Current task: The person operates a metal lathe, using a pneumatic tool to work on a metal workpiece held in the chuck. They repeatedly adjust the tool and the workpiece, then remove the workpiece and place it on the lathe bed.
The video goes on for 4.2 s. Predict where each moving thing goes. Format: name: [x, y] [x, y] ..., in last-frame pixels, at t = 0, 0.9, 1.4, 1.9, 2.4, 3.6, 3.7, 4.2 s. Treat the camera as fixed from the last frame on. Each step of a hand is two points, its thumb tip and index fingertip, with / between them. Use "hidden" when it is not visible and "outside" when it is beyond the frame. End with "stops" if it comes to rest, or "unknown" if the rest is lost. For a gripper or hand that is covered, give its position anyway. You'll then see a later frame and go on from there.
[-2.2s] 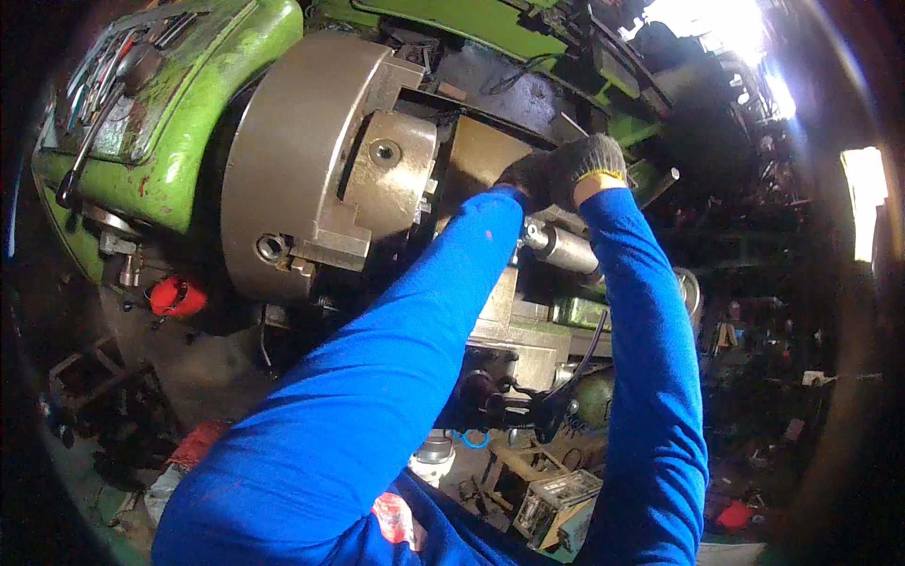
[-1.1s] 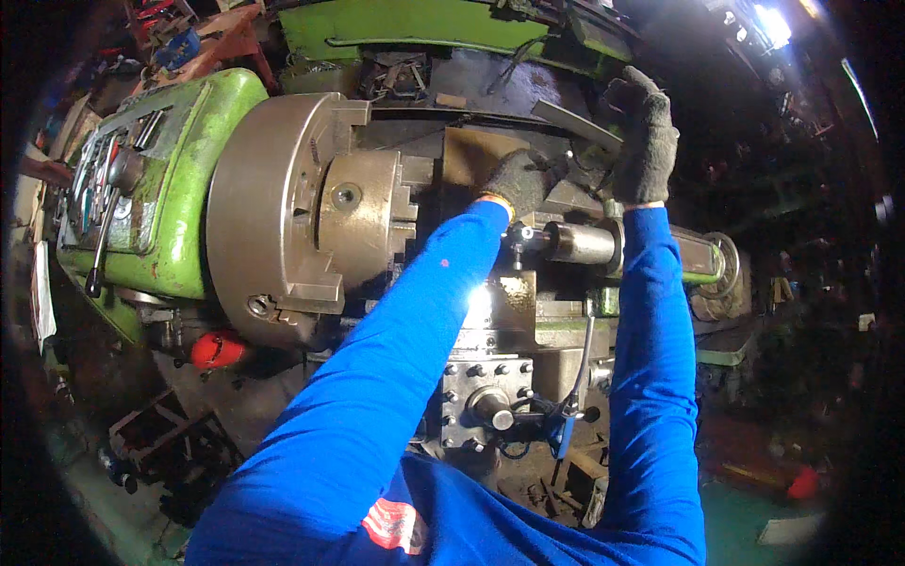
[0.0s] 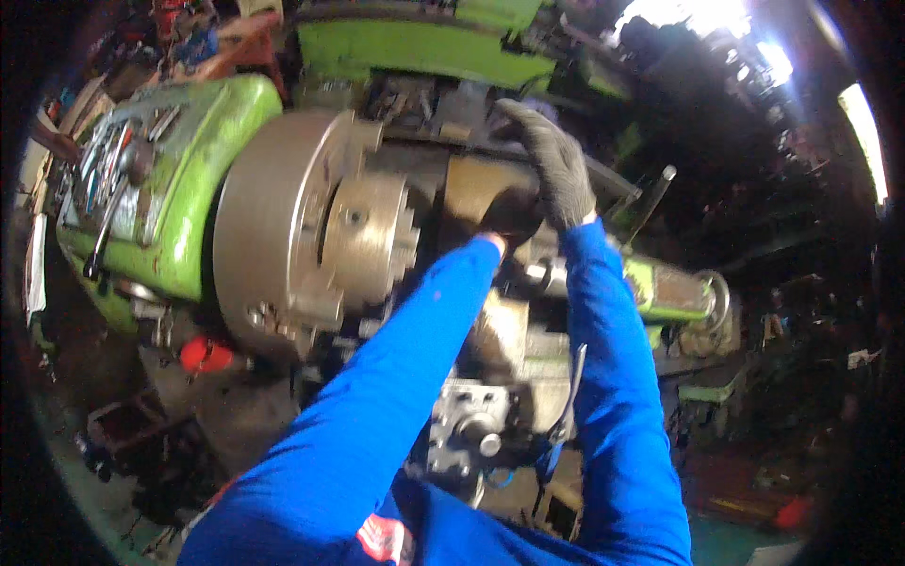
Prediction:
left hand: [554, 213]/[550, 207] [549, 219]/[548, 211] [550, 215]/[549, 205] [541, 209]/[535, 185] [557, 212]/[548, 198] [492, 216]/[485, 212] [496, 210]/[488, 205] [594, 193]/[586, 185]
right hand: [566, 138]/[550, 116] [477, 174]/[488, 163] [479, 149]/[495, 151] [483, 115]/[499, 121] [553, 138]/[557, 140] [656, 294]/[651, 284] [682, 368]/[675, 363] [658, 466]/[650, 461]

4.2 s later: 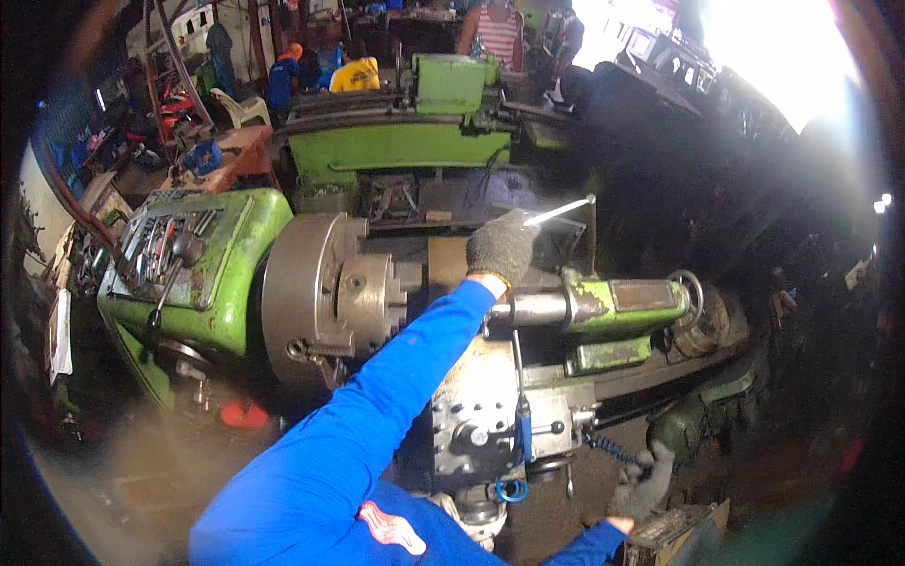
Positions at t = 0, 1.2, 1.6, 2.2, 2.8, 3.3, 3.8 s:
L-shaped steel hex key: [557, 212] [525, 352] [527, 357] [525, 349] [504, 353] [499, 363] [476, 369]
left hand: [529, 232]/[524, 228] [495, 348]/[503, 356] [499, 356]/[498, 362] [499, 352]/[505, 356] [496, 342]/[505, 336] [502, 338]/[505, 338] [490, 347]/[507, 331]
right hand: [663, 447]/[654, 445] [559, 344]/[553, 344] [558, 355]/[553, 351] [563, 341]/[559, 339] [501, 362]/[496, 350] [485, 371]/[486, 351] [481, 363]/[472, 354]

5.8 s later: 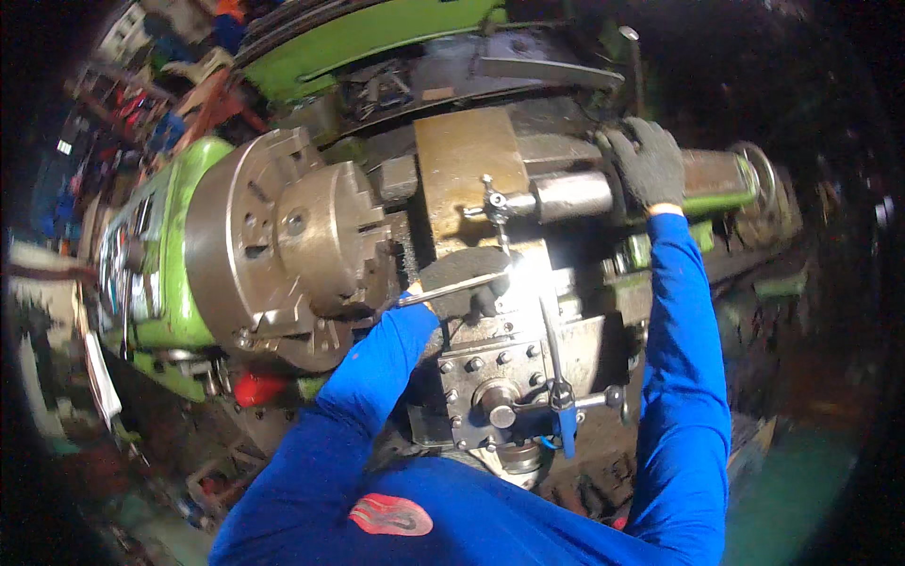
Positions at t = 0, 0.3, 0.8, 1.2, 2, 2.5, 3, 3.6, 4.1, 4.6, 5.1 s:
L-shaped steel hex key: [452, 289] [465, 310] [463, 328] [490, 311] [464, 290] [491, 279] [544, 252] [558, 229] [557, 227] hidden hidden
left hand: [500, 263]/[514, 269] [516, 281]/[527, 288] [487, 257]/[491, 245] [495, 235]/[497, 225] [449, 263]/[451, 240] [473, 272]/[470, 254] [517, 247]/[518, 246] [520, 255]/[513, 245] [521, 233]/[517, 227] [527, 225]/[520, 224] [527, 226]/[517, 224]
right hand: [612, 136]/[628, 126] [621, 138]/[634, 134] [632, 134]/[644, 128] [636, 132]/[643, 126] [618, 124]/[621, 128] [619, 127]/[620, 130] [611, 233]/[607, 211] [596, 217]/[588, 222] [571, 236]/[566, 219] [568, 221]/[567, 199] [575, 211]/[573, 186]

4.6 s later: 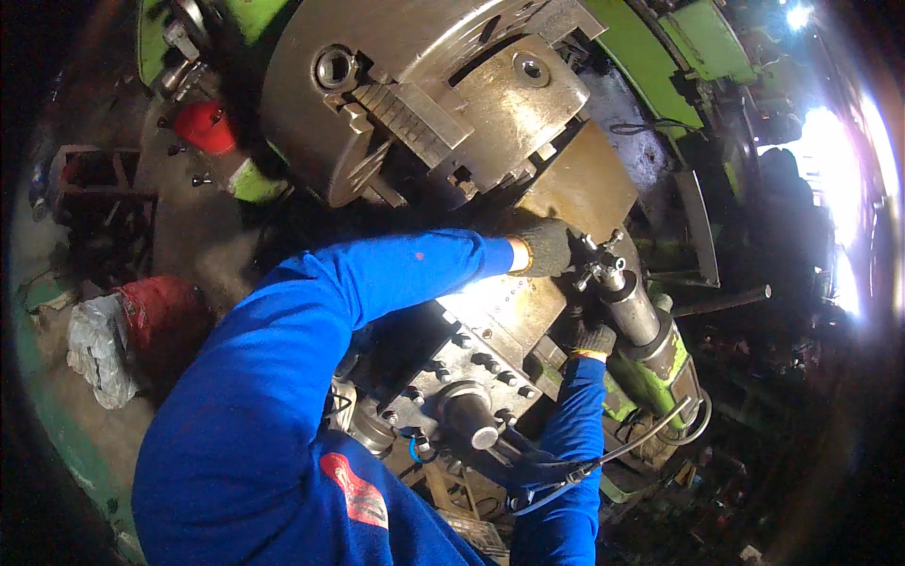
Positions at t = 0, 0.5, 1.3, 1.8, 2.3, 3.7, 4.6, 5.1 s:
L-shaped steel hex key: hidden hidden [572, 302] [575, 300] [571, 302] [563, 264] stops
left hand: [556, 269]/[550, 261] [555, 270]/[548, 259] [553, 266]/[551, 261] [549, 271]/[546, 256] [567, 277]/[565, 271] [468, 28]/outside [477, 22]/outside [485, 29]/outside
right hand: [573, 297]/[585, 282] [577, 294]/[594, 278] [578, 319]/[571, 316] [584, 317]/[582, 312] [571, 318]/[562, 317] [564, 272]/[557, 289] [568, 260]/[558, 287] [536, 275]/[544, 273]

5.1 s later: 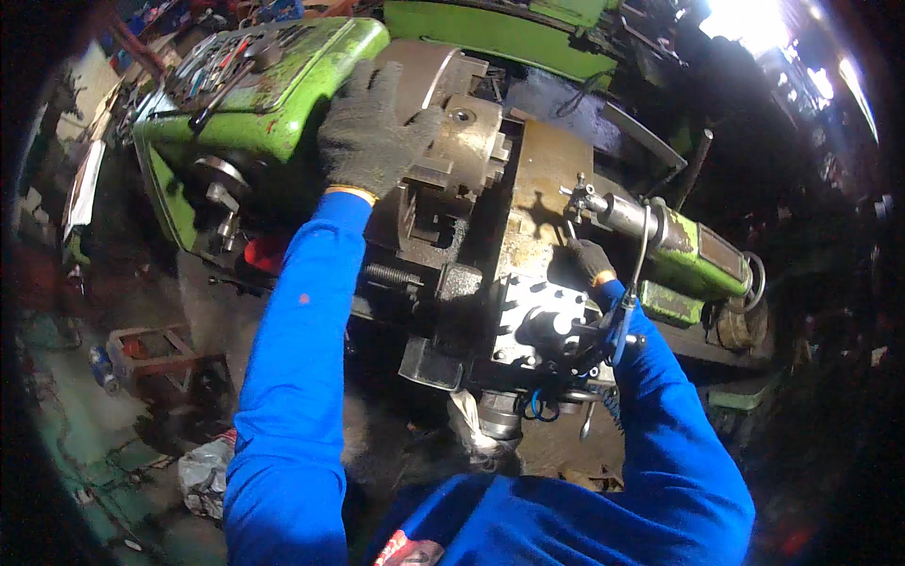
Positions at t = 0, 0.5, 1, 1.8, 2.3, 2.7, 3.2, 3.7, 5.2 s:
L-shaped steel hex key: [571, 232] [562, 232] [544, 229] [675, 208] [679, 190] [682, 194] stops
left hand: [431, 111]/[392, 64] [419, 118]/[389, 71] [372, 112]/[355, 74] [427, 121]/[405, 73] [541, 238]/[541, 241] [563, 239]/[564, 235] [570, 238]/[576, 236] [564, 212]/[579, 226] [540, 193]/[560, 208]
right hand: [562, 251]/[567, 248] [549, 265]/[553, 256] [540, 239]/[543, 242] [666, 221]/[674, 211] [675, 197]/[682, 197] [678, 199]/[683, 200] stops

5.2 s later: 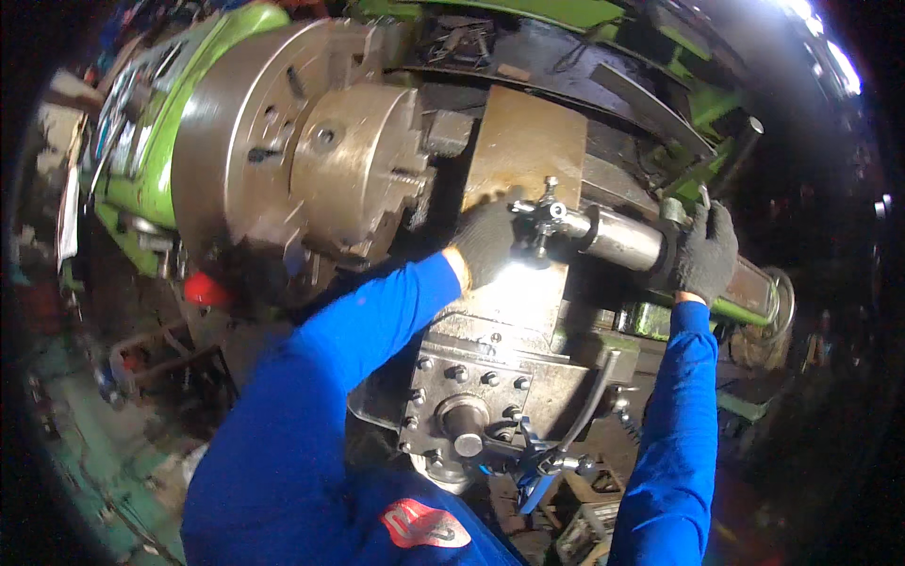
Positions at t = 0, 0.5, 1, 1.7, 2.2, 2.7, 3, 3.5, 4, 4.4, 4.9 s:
L-shaped steel hex key: [704, 198] [699, 195] [692, 181] [625, 247] [515, 292] [460, 255] [473, 283] [482, 285] [478, 269] [454, 249] [483, 278]
left hand: [504, 183]/[532, 203] [528, 205]/[524, 208] [488, 182]/[493, 191] [282, 82]/[224, 54] [276, 93]/[221, 63] [275, 93]/[215, 65] [277, 89]/[219, 63] [278, 90]/[219, 69] [282, 91]/[222, 65] [277, 93]/[218, 68] [275, 93]/[218, 64]
right hand: [699, 203]/[707, 203] [699, 203]/[706, 201] [694, 204]/[705, 197] [637, 255]/[623, 232] [528, 238]/[517, 241] [470, 235]/[480, 230] [485, 241]/[491, 231] [501, 240]/[502, 236] [497, 240]/[501, 231] [475, 226]/[493, 227] [494, 244]/[487, 235]

